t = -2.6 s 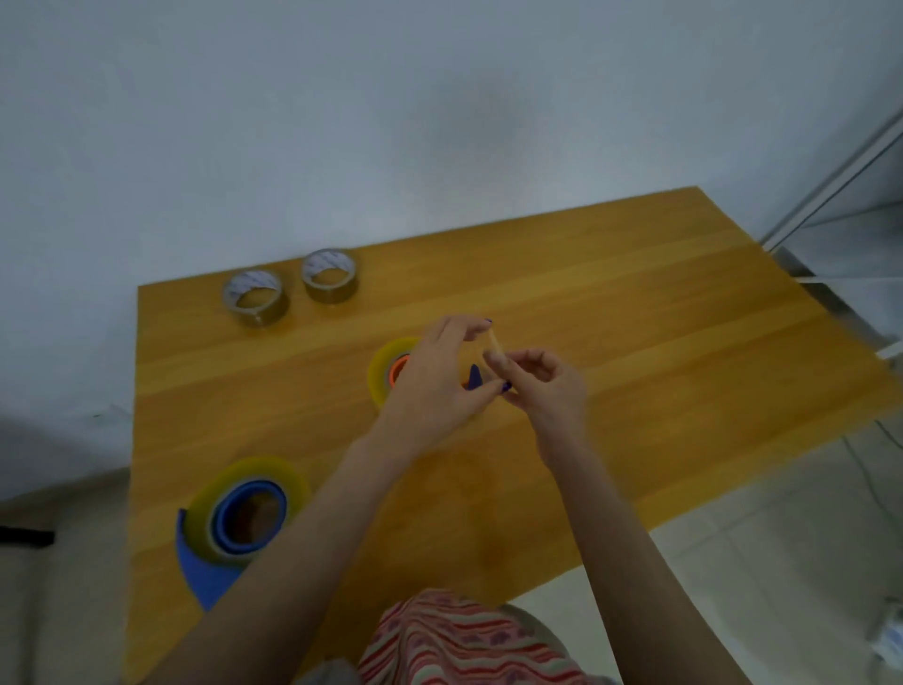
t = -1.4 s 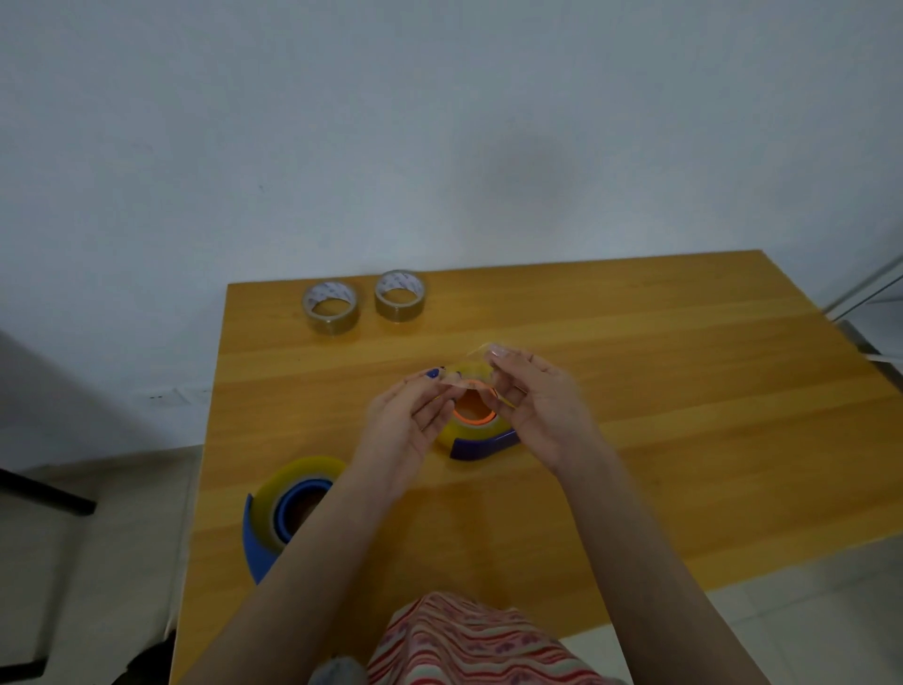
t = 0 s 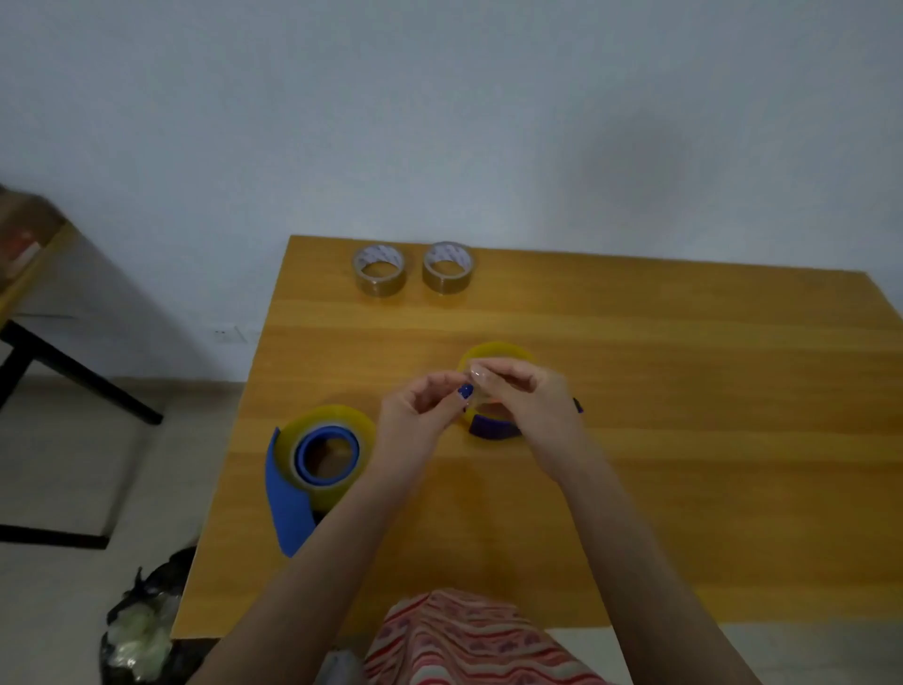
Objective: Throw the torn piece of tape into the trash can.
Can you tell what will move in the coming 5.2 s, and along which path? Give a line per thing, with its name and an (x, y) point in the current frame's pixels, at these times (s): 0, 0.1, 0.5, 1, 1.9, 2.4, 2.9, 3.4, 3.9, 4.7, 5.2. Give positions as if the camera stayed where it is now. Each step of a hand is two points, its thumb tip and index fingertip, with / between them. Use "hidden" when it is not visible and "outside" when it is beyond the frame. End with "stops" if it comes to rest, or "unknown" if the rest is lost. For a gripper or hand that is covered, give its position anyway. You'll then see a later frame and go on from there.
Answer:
small piece of clear tape: (470, 377) (456, 393) (431, 413) (371, 442) (158, 546) outside outside (151, 616) (160, 612) (108, 639) hidden
left hand: (467, 394)/(474, 378) (457, 401)/(460, 391) (386, 414)/(381, 400) (370, 457)/(363, 461) (148, 562)/(149, 552) outside outside outside outside outside outside
right hand: (472, 373)/(466, 361) (462, 398)/(454, 378) (437, 398)/(440, 392) (368, 428)/(373, 441) (153, 551)/(167, 546) outside outside/(123, 682) (153, 612)/(156, 604) (166, 604)/(162, 602) (100, 632)/(90, 632) (140, 619)/(139, 608)

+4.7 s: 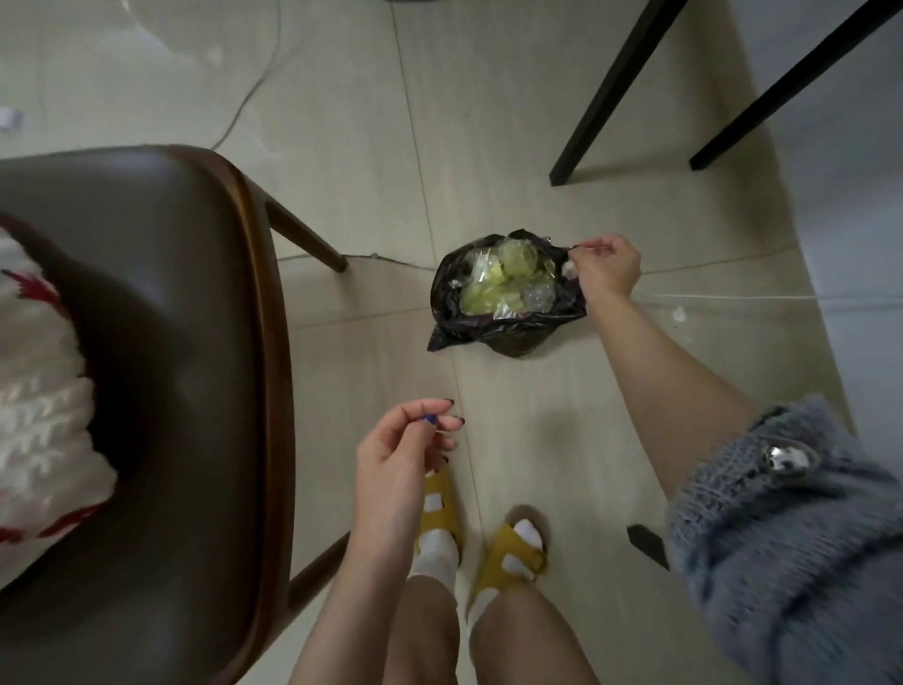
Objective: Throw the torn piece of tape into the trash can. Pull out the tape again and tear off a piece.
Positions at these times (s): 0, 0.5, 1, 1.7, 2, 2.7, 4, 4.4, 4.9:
left hand: (425, 421)/(455, 405) (435, 400)/(458, 388) (449, 370)/(474, 356) unknown
right hand: (571, 253)/(583, 246) (544, 276)/(546, 266) (560, 302)/(560, 302) unknown

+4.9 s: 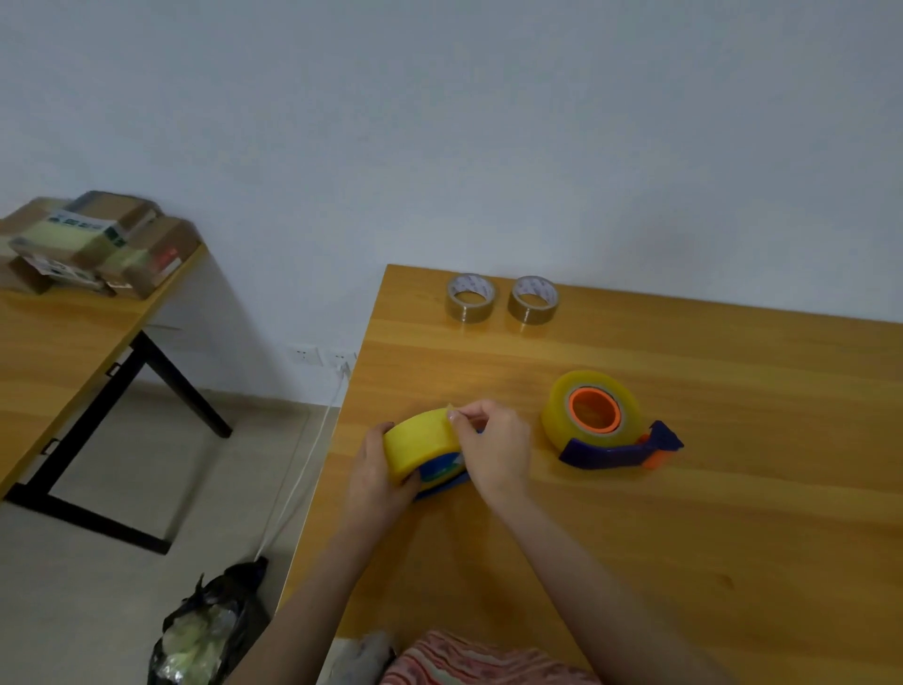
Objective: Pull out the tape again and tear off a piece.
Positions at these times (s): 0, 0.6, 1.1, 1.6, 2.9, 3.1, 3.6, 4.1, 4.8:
blue tape dispenser with yellowish roll: (426, 451) (430, 465) (436, 448) (435, 463) (424, 462) (426, 461) (426, 464) (431, 460) (425, 469)
strip of clear tape: hidden hidden hidden (464, 382) (479, 386) (479, 385) (492, 378) (491, 371) (508, 395)
left hand: (419, 474)/(392, 427) (440, 503)/(414, 459) (456, 495)/(425, 444) (379, 457)/(414, 462) (390, 445)/(389, 489) (389, 452)/(382, 494) (390, 449)/(381, 493) (445, 468)/(414, 432) (431, 485)/(394, 444)
right hand: (454, 404)/(455, 411) (450, 412)/(451, 420) (453, 387)/(451, 394) (475, 356)/(480, 365) (501, 349)/(505, 364) (500, 347)/(503, 361) (524, 325)/(527, 339) (525, 318)/(525, 335) (553, 365)/(553, 378)

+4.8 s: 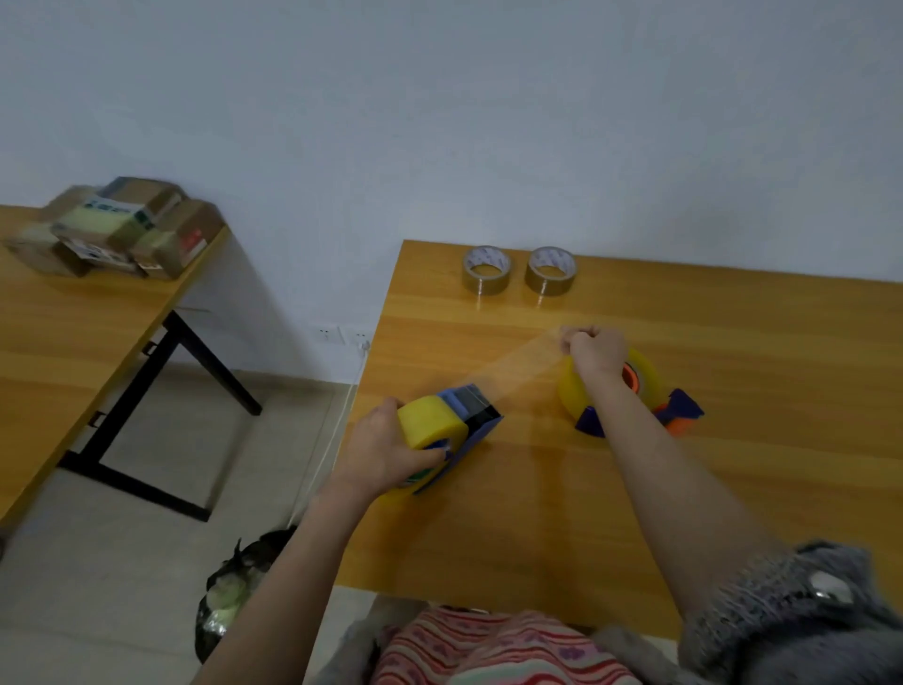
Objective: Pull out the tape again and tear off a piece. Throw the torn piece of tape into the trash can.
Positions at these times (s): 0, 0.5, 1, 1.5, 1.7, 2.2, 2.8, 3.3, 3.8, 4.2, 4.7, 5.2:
blue tape dispenser with yellowish roll: (440, 434) (430, 436) (418, 440) (410, 442) (409, 440) (399, 449) (404, 450) (383, 446) (404, 432) (444, 414) stops
strip of clear tape: (522, 363) (521, 379) (514, 392) (505, 381) (503, 382) (486, 404) (488, 417) (520, 443) (542, 344) (599, 302) (612, 297) (556, 310)
left hand: (445, 447)/(410, 410) (431, 445)/(400, 417) (415, 452)/(386, 424) (402, 460)/(377, 428) (401, 459)/(377, 427) (390, 473)/(373, 433) (408, 473)/(384, 443) (375, 475)/(360, 446) (397, 455)/(369, 425) (446, 426)/(424, 387) (511, 408)/(506, 335) (535, 326)/(535, 305)
right hand: (568, 333)/(567, 345) (564, 352)/(560, 364) (551, 373)/(550, 384) (536, 357)/(536, 367) (535, 359)/(531, 372) (502, 388)/(505, 401) (505, 418)/(506, 420) (551, 435)/(549, 436) (551, 327)/(549, 338) (612, 291)/(614, 301) (617, 289)/(613, 294) (570, 284)/(571, 291)

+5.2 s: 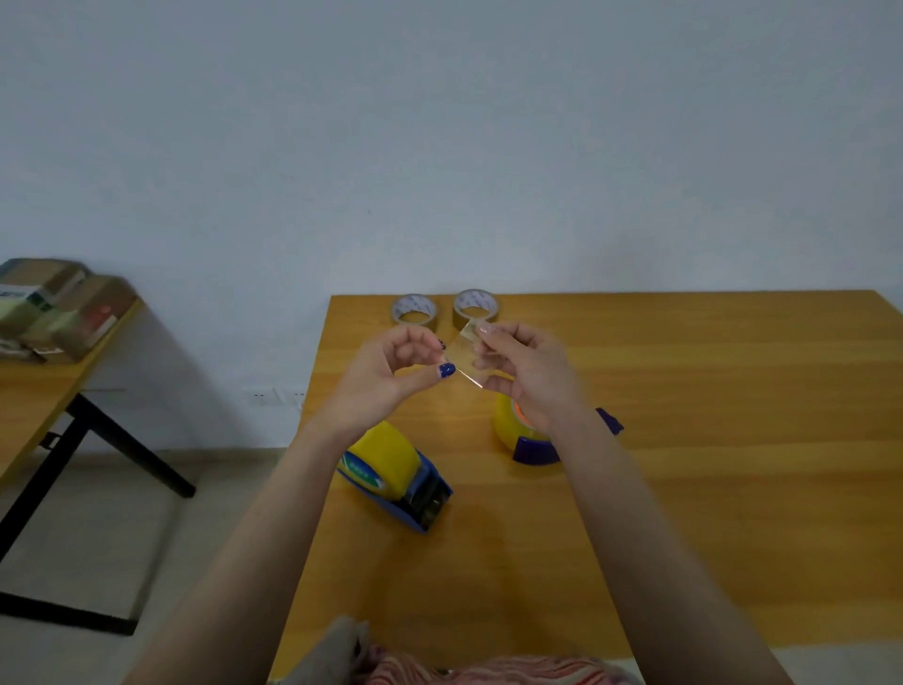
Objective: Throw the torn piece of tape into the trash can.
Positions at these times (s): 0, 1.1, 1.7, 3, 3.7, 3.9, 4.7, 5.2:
strip of clear tape: (466, 353) (457, 338) (507, 351) outside outside outside hidden hidden
left hand: (449, 370)/(445, 352) (453, 339)/(435, 302) (417, 350)/(406, 333) outside outside outside outside outside
right hand: (476, 328)/(477, 334) (457, 352)/(453, 346) (524, 346)/(518, 350) outside outside outside outside outside

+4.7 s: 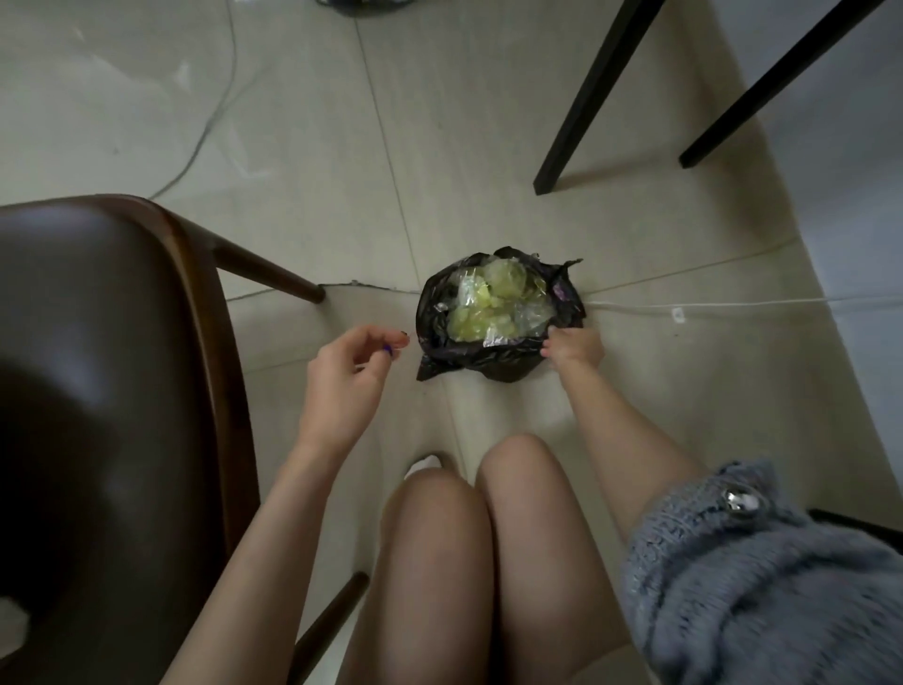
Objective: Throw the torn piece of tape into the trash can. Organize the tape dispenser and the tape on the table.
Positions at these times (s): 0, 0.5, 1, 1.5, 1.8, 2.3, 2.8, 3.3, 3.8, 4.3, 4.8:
left hand: (378, 356)/(408, 339) (457, 426)/(516, 406) unknown
right hand: (543, 333)/(540, 346) (659, 372)/(616, 390) unknown

